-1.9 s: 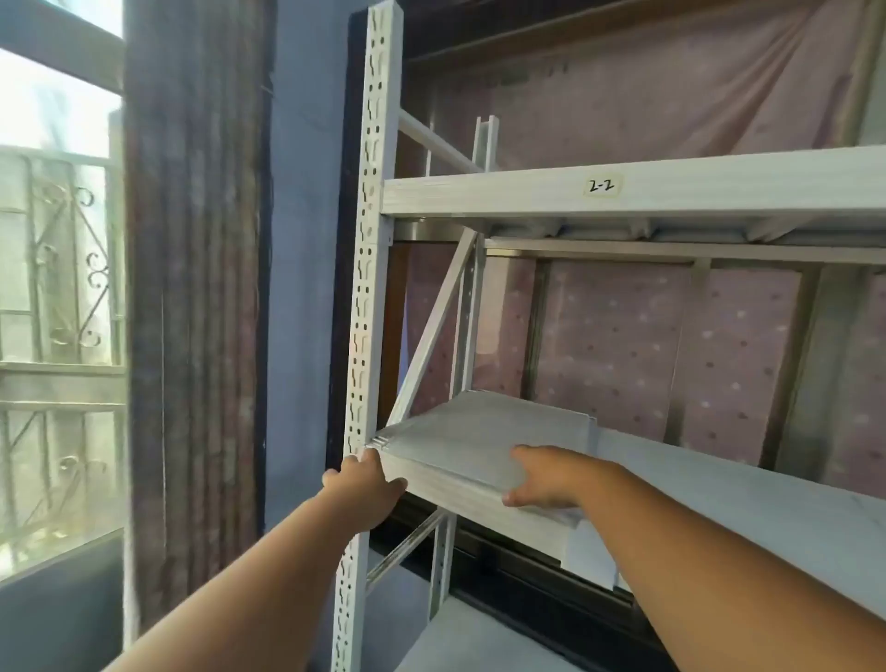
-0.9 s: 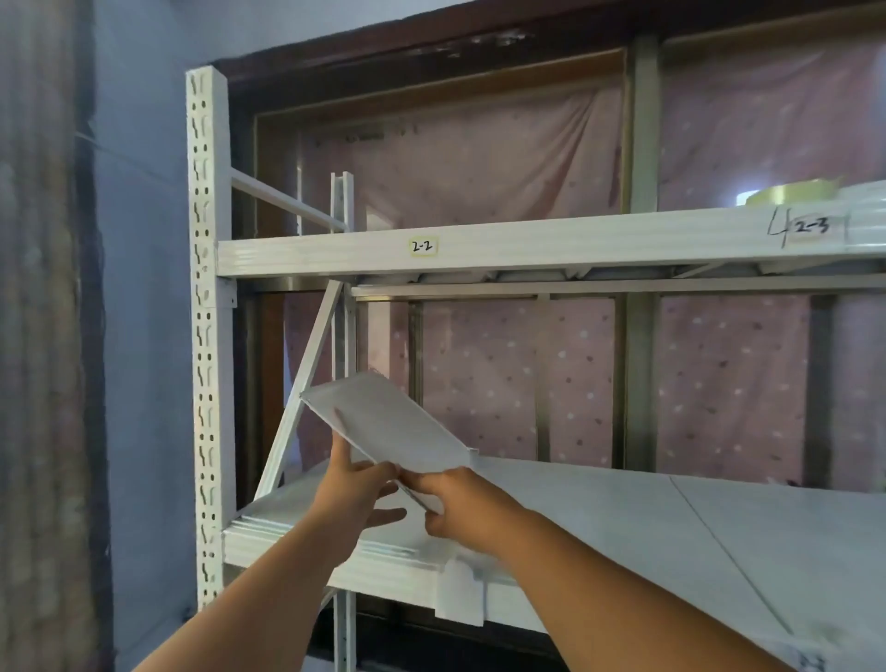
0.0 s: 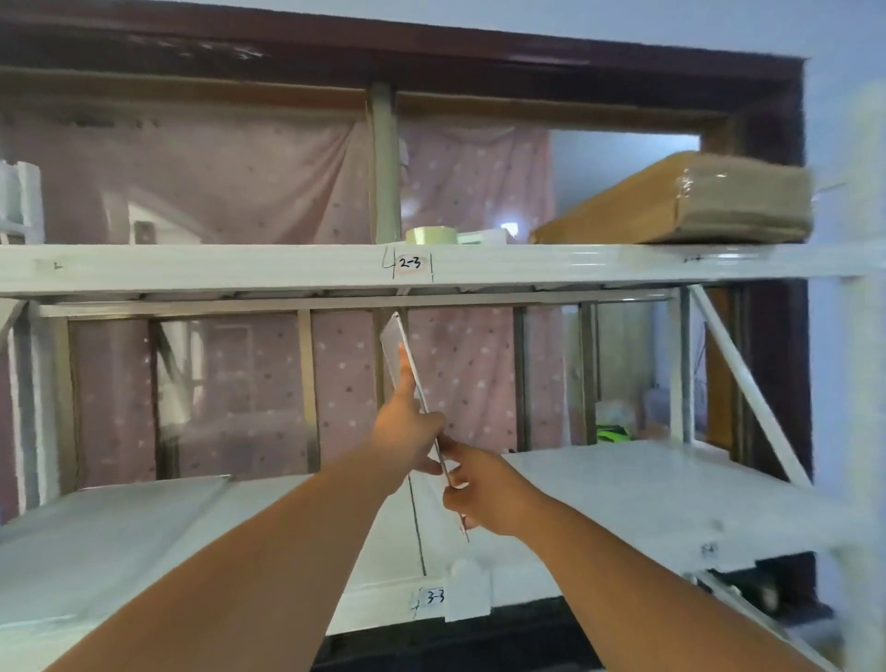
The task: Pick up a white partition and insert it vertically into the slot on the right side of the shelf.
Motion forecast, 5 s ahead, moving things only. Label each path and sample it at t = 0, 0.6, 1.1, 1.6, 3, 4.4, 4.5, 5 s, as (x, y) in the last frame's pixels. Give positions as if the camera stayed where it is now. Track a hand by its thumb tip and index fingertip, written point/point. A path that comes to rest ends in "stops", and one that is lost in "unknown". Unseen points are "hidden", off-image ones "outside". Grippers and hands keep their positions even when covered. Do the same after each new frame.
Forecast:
white translucent partition panel: (415, 402) (619, 392) (659, 400) (676, 397) (668, 397) (646, 405) stops
left hand: (437, 427)/(417, 350) (656, 415)/(630, 322) (710, 424)/(672, 350) (736, 427)/(698, 344) (741, 437)/(710, 357) (587, 476)/(551, 416) (555, 474)/(525, 415) (319, 498)/(307, 444)
right hand: (446, 496)/(426, 438) (653, 475)/(633, 429) (711, 481)/(687, 442) (729, 472)/(707, 441) (723, 489)/(711, 473) (666, 488)/(703, 477) (634, 481)/(671, 462) (397, 491)/(426, 436)

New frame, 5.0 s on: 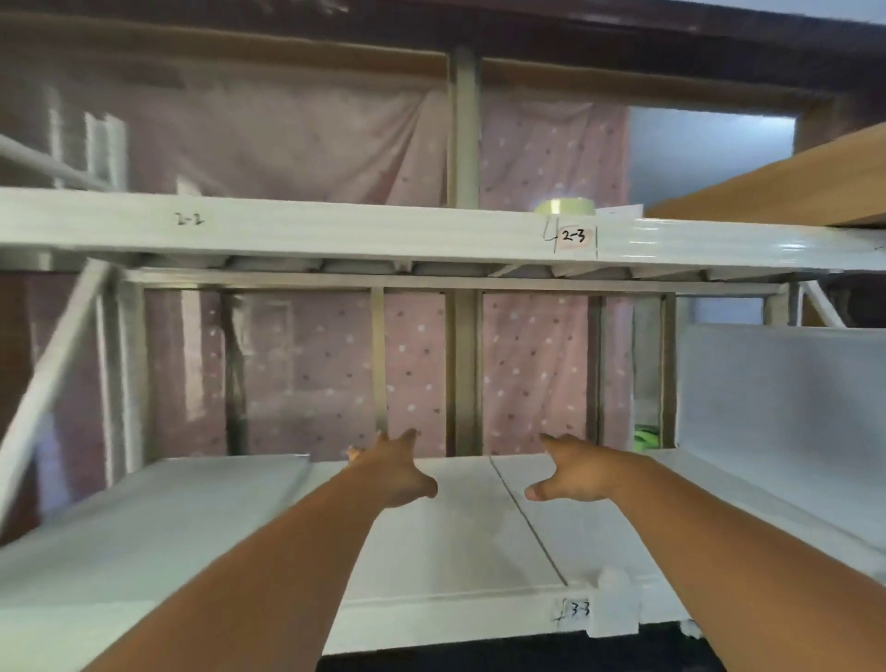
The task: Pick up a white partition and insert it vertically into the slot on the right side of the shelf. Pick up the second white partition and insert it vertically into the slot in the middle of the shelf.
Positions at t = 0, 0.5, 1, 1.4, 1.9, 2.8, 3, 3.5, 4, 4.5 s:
white translucent partition panel: (159, 520) (159, 520) (159, 520) (159, 520) (129, 540) (355, 400) (430, 400) (545, 404) (555, 410) (560, 409)
left hand: (433, 490)/(409, 431) (101, 562)/(81, 486) outside outside outside (359, 415)/(353, 326) (448, 410)/(438, 321) (590, 418)/(571, 344) (606, 422)/(590, 347) (610, 420)/(590, 346)
right hand: (522, 489)/(540, 430) (249, 527)/(266, 466) (77, 625)/(136, 531) (117, 636)/(154, 565) (111, 635)/(105, 538) (358, 512)/(356, 419) (444, 499)/(436, 414) (583, 508)/(565, 424) (596, 509)/(573, 434) (597, 509)/(579, 436)

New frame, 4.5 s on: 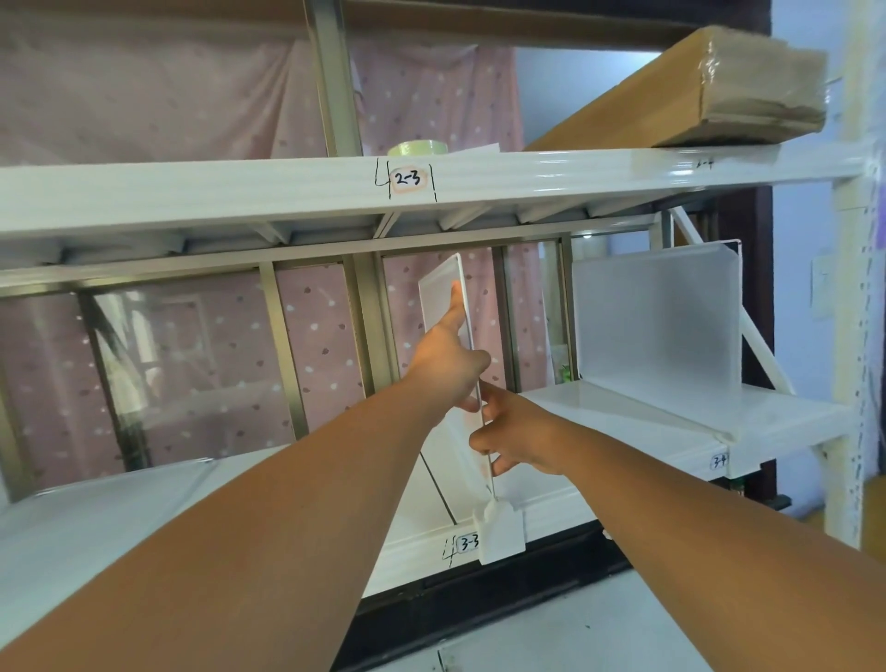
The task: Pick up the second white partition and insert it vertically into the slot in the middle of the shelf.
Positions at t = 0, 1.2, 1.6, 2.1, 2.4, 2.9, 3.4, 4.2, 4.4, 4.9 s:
white translucent partition panel: (454, 360) (458, 363) (460, 366) (459, 368) (456, 368) (456, 375) (453, 373) (437, 377) stops
left hand: (480, 362)/(458, 293) (487, 363)/(469, 294) (489, 363)/(471, 294) (493, 376)/(472, 298) (487, 381)/(470, 308) (491, 389)/(469, 312) (495, 390)/(461, 306) (387, 408)/(368, 363) (342, 404)/(321, 359) (139, 468)/(129, 425)
right hand: (478, 448)/(461, 383) (482, 449)/(469, 392) (483, 450)/(469, 392) (487, 451)/(472, 410) (484, 456)/(470, 416) (481, 463)/(473, 415) (484, 463)/(473, 411) (445, 393)/(492, 311) (406, 372)/(446, 282) (238, 430)/(277, 345)

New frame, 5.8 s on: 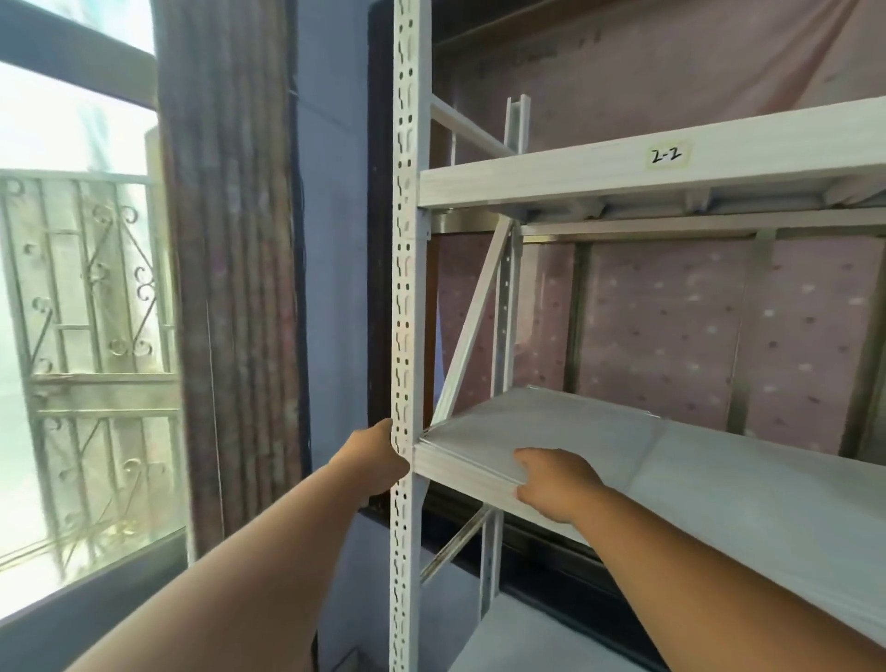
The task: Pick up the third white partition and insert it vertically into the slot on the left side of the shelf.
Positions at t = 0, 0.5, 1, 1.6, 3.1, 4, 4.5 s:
white translucent partition panel: (540, 432) (518, 411) (594, 357) (657, 374) (677, 387) (688, 381) (688, 381)
left hand: (405, 459)/(394, 427) (501, 417)/(472, 404) (630, 365)/(614, 287) (684, 376)/(706, 277) (693, 404)/(709, 307) (701, 456)/(681, 404) (634, 572)/(672, 592)
right hand: (517, 487)/(521, 459) (515, 444)/(520, 398) (607, 421)/(618, 369) (663, 429)/(674, 369) (667, 452)/(663, 421) (677, 491)/(704, 453) (686, 561)/(698, 509)

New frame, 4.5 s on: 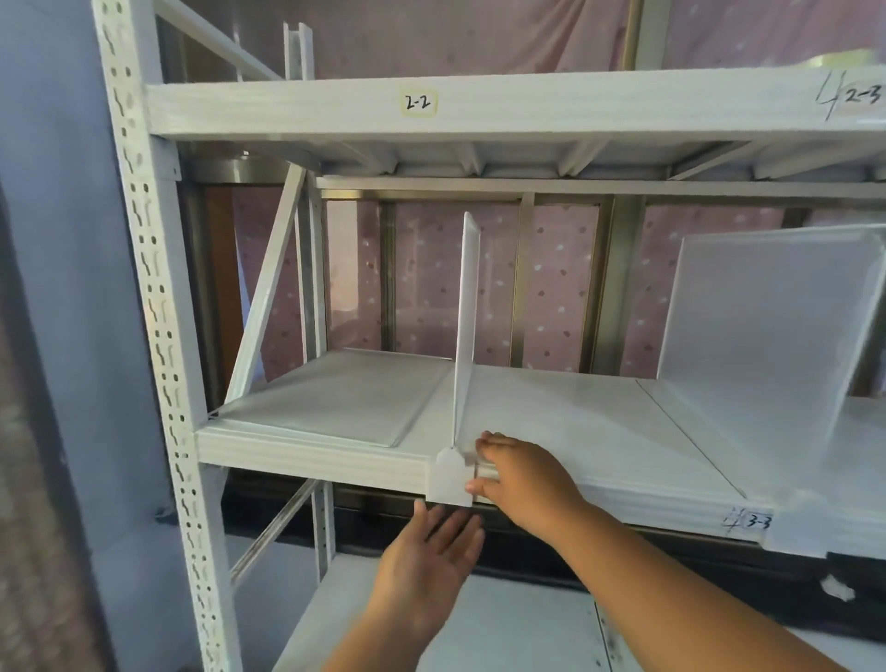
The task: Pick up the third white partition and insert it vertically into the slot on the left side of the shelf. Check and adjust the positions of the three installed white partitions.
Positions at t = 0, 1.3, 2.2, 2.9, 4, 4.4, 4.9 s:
left hand: (427, 500)/(459, 507) (453, 498)/(500, 496) (711, 508)/(818, 556) (718, 525)/(774, 552) (705, 513)/(764, 543) outside outside
right hand: (465, 478)/(475, 433) (476, 493)/(492, 438) (816, 523)/(811, 474) (808, 517)/(810, 481) (810, 515)/(816, 480) outside outside

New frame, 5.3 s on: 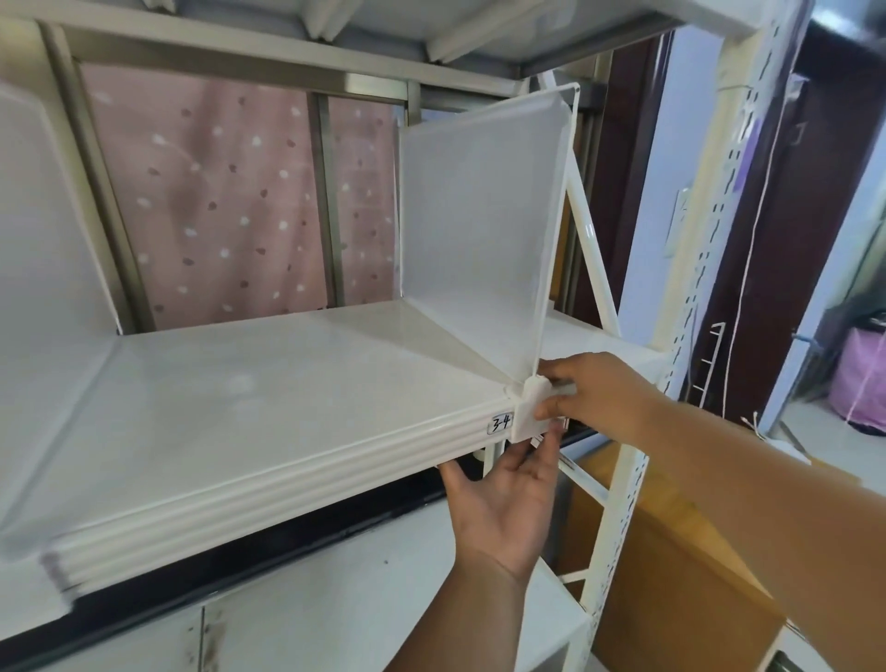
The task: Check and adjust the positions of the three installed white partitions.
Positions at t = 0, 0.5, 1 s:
left hand: (468, 418)/(537, 428) (474, 429)/(532, 435) (437, 487)/(492, 520)

